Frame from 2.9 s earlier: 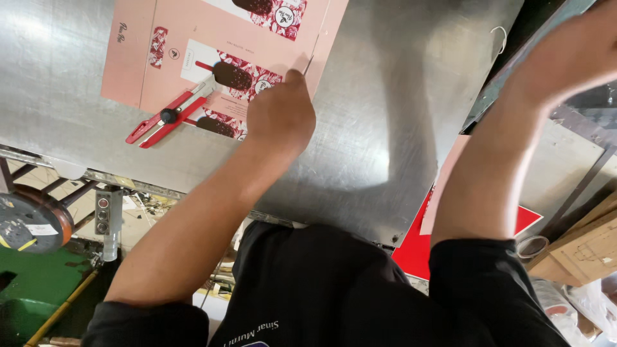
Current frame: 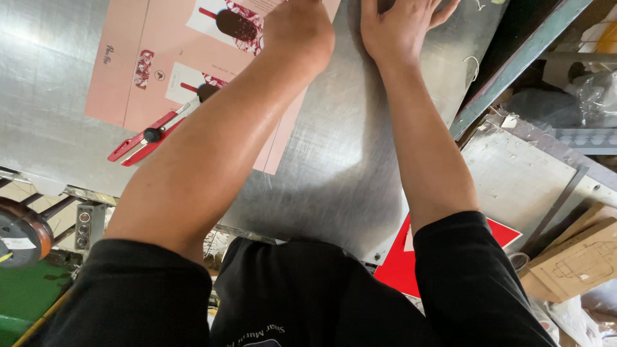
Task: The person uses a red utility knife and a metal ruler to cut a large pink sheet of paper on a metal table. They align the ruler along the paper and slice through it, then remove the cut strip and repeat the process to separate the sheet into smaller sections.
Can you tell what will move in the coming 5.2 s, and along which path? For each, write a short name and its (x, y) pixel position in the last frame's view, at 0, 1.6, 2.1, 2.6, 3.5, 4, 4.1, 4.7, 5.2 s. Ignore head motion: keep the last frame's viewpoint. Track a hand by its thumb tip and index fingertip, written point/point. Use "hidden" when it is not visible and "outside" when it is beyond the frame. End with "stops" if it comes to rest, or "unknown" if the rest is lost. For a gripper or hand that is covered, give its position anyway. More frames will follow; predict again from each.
red utility knife: (152, 134) (152, 134) (152, 134) (152, 134) (152, 134) (152, 134) (152, 134) (152, 134) (188, 129)
dark metal ruler: hidden (280, 123) (239, 214) (208, 240) (31, 238) outside (2, 190) (194, 263) (212, 257)
left hand: (309, 39)/(314, 33) (263, 156)/(265, 139) (240, 232)/(234, 237) (214, 248)/(207, 252) (85, 182)/(82, 189) (100, 127)/(86, 138) (132, 146)/(121, 156) (169, 280)/(169, 265) (178, 148)/(177, 119)

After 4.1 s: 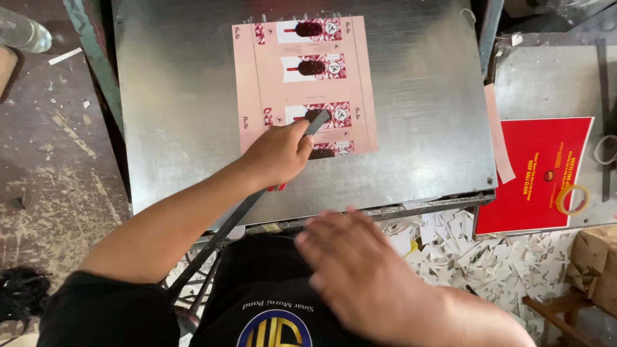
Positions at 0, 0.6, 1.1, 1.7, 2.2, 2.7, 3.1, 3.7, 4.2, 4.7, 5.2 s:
red utility knife: (279, 186) (279, 186) (307, 147) (337, 136) (344, 135) (344, 134) (346, 137) (249, 137) (257, 144) (258, 143) (245, 143)
dark metal ruler: (247, 204) (376, 207) (374, 218) (371, 200) (371, 197) (370, 196) (371, 195) (347, 200) (333, 195) (334, 195) (329, 193)
left hand: (310, 139)/(303, 152) (373, 213)/(364, 209) (309, 159)/(301, 140) (335, 137)/(329, 134) (340, 136)/(333, 133) (340, 135)/(333, 132) (330, 136)/(333, 135) (255, 133)/(251, 130) (255, 136)/(243, 141) (257, 135)/(244, 139) (252, 140)/(244, 140)
right hand: (315, 277)/(301, 246) (302, 265)/(303, 237) (349, 202)/(347, 195) (357, 196)/(385, 170) (355, 195)/(386, 170) (355, 194)/(386, 169) (354, 192)/(385, 168) (350, 196)/(383, 169) (347, 192)/(380, 165) (348, 193)/(382, 166) (329, 187)/(348, 168)

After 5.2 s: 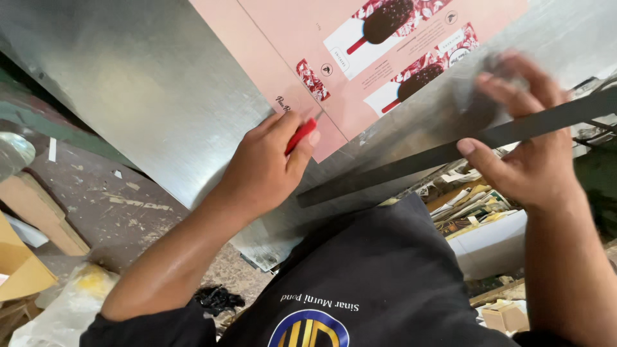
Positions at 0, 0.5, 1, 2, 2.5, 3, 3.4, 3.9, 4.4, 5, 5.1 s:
red utility knife: (301, 134) (305, 167) (308, 154) (286, 169) (288, 166) (288, 165) (307, 107) (463, 9) outside (449, 8) (414, 41)
dark metal ruler: (468, 147) (421, 73) (415, 51) (407, 54) (408, 49) (410, 51) (422, 46) (466, 11) outside (464, 4) (431, 38)
left hand: (316, 140)/(303, 143) (306, 164)/(316, 129) (305, 152)/(321, 112) (286, 171)/(297, 133) (282, 171)/(299, 131) (284, 174)/(299, 132) (315, 132)/(321, 81) (453, 9)/(425, 32) outside/(437, 23) (445, 21)/(414, 40) (413, 47)/(381, 67)
right hand: (465, 139)/(482, 85) (441, 76)/(501, 33) (422, 60)/(479, 4) (390, 78)/(473, 3) (361, 97)/outside (359, 99)/(479, 0) (359, 103)/(481, 3) (388, 76)/(474, 4) (354, 98)/outside (372, 82)/(469, 1) (388, 71)/(471, 1)

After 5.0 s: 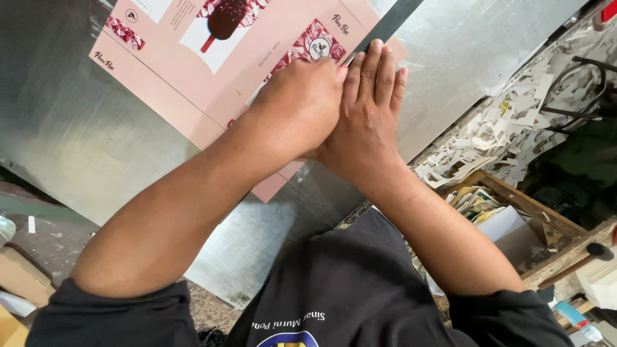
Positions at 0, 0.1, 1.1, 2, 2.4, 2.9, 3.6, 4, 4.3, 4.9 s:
red utility knife: (342, 64) (320, 93) (249, 181) (228, 213) stops
dark metal ruler: (352, 60) (334, 88) (316, 102) (322, 106) (323, 103) (322, 103) (319, 103) (312, 105) stops
left hand: (339, 75)/(324, 90) (317, 99)/(301, 115) (248, 189)/(235, 194) (225, 216)/(230, 193) stops
right hand: (293, 130)/(357, 56) (306, 119)/(359, 55) (279, 147)/(361, 52) (318, 134)/(363, 67) (316, 132)/(364, 63) (318, 130)/(363, 64) (296, 135)/(362, 57) stops

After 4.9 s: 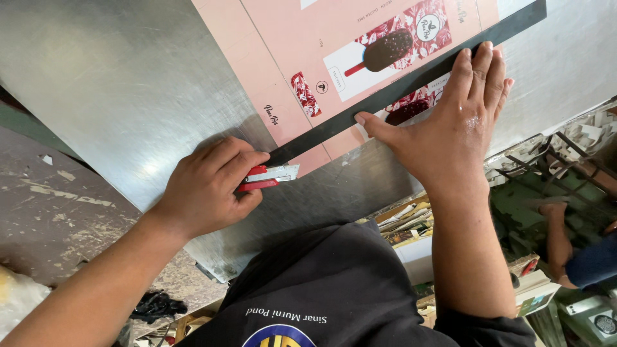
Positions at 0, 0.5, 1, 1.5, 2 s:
red utility knife: (261, 177) (419, 77) (461, 48) (469, 46) (461, 46)
dark metal ruler: (405, 85) (423, 78) (443, 65) (446, 64) (476, 40)
left hand: (247, 179)/(263, 158) (405, 84)/(391, 96) (459, 46)/(423, 60) (466, 47)/(434, 58) (457, 55)/(429, 59)
right hand: (360, 116)/(468, 50) (377, 105)/(471, 49) (371, 103)/(465, 48) (387, 95)/(464, 46) (397, 94)/(459, 48)

